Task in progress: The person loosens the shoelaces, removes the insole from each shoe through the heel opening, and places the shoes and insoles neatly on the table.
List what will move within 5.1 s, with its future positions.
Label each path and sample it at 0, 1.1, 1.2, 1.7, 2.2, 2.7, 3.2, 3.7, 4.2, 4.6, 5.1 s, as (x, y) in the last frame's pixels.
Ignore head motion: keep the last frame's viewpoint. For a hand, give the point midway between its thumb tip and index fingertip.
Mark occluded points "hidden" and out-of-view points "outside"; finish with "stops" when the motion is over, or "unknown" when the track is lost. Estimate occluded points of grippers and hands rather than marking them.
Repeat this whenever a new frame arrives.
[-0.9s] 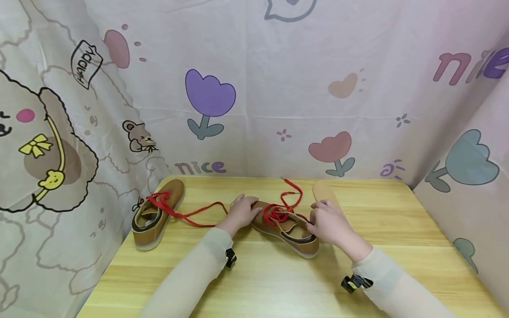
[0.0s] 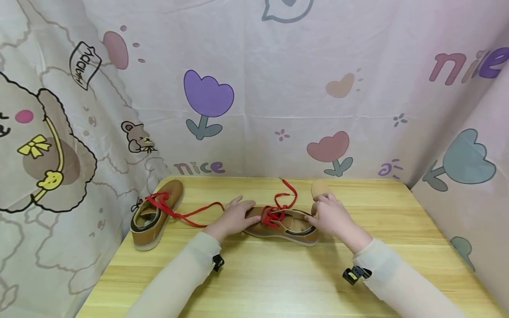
left hand: (253, 212) (250, 224) stops
right hand: (306, 220) (305, 217) (304, 217) (299, 215) (291, 221) (291, 222) (293, 223) (292, 222) (295, 213) (289, 213) (292, 210)

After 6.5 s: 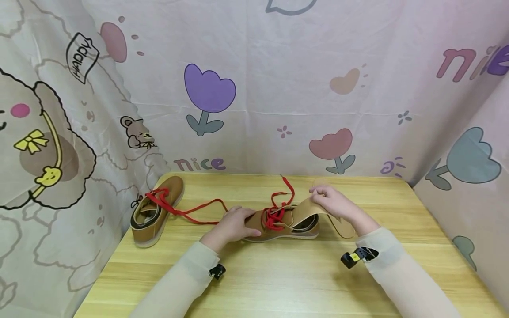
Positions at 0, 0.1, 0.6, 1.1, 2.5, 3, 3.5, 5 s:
tan insole: (307, 210) (312, 210) (321, 217) (329, 215) (348, 202) (353, 203) (360, 200) (369, 205)
right hand: (311, 202) (311, 204) (319, 213) (328, 208) (350, 199) (355, 199) (362, 197) (375, 203)

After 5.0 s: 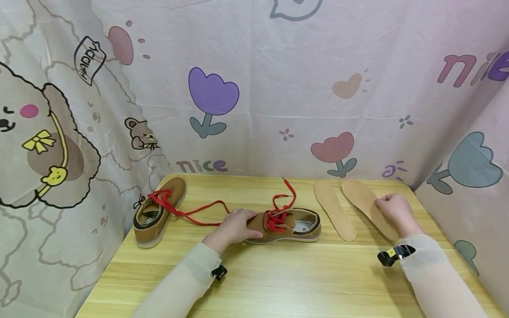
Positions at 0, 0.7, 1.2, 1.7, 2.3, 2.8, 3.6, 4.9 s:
right hand: (377, 206) (377, 212) (377, 211) (380, 208) (378, 208) (374, 206) (355, 205) (325, 212)

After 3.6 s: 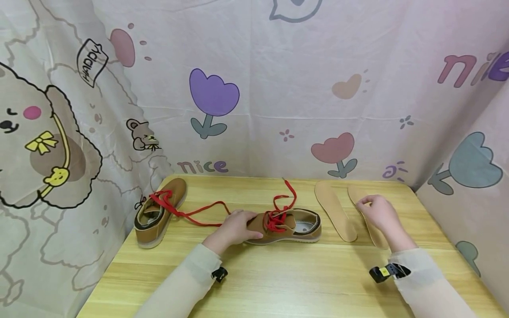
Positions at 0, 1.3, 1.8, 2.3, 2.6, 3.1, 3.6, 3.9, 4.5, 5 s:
right hand: (355, 206) (326, 213) (315, 214) (310, 215) (310, 216) (313, 223) (312, 214) (309, 216) (309, 227) (306, 224)

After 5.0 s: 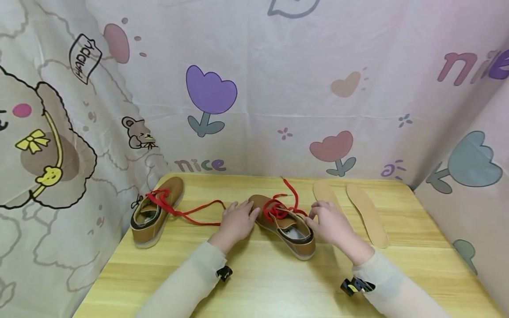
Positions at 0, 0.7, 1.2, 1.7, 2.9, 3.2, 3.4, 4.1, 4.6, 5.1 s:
brown shoe with red laces: (284, 225) (283, 226) (281, 226) (277, 226) (272, 226) stops
left hand: (251, 207) (265, 218) (261, 212) (260, 215) (256, 218) (257, 217) (256, 218) (255, 215) (276, 213) (287, 217)
right hand: (304, 224) (296, 222) (290, 229) (287, 227) (279, 230) (279, 229) (280, 228) (291, 226) (304, 224) (311, 220)

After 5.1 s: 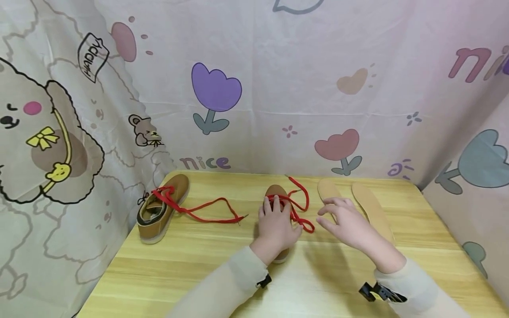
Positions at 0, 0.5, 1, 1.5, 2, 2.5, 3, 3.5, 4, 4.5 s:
brown shoe with red laces: (277, 223) (276, 223) (270, 220) (257, 217) (243, 215) (229, 213) (217, 212) (207, 212) (199, 211) (197, 209)
left hand: (291, 216) (286, 219) (278, 216) (265, 213) (250, 210) (234, 209) (220, 209) (209, 208) (202, 207) (199, 206)
right hand: (314, 219) (320, 217) (326, 217) (330, 218) (341, 217) (346, 217) (353, 216) (357, 215) (362, 214) (369, 214)

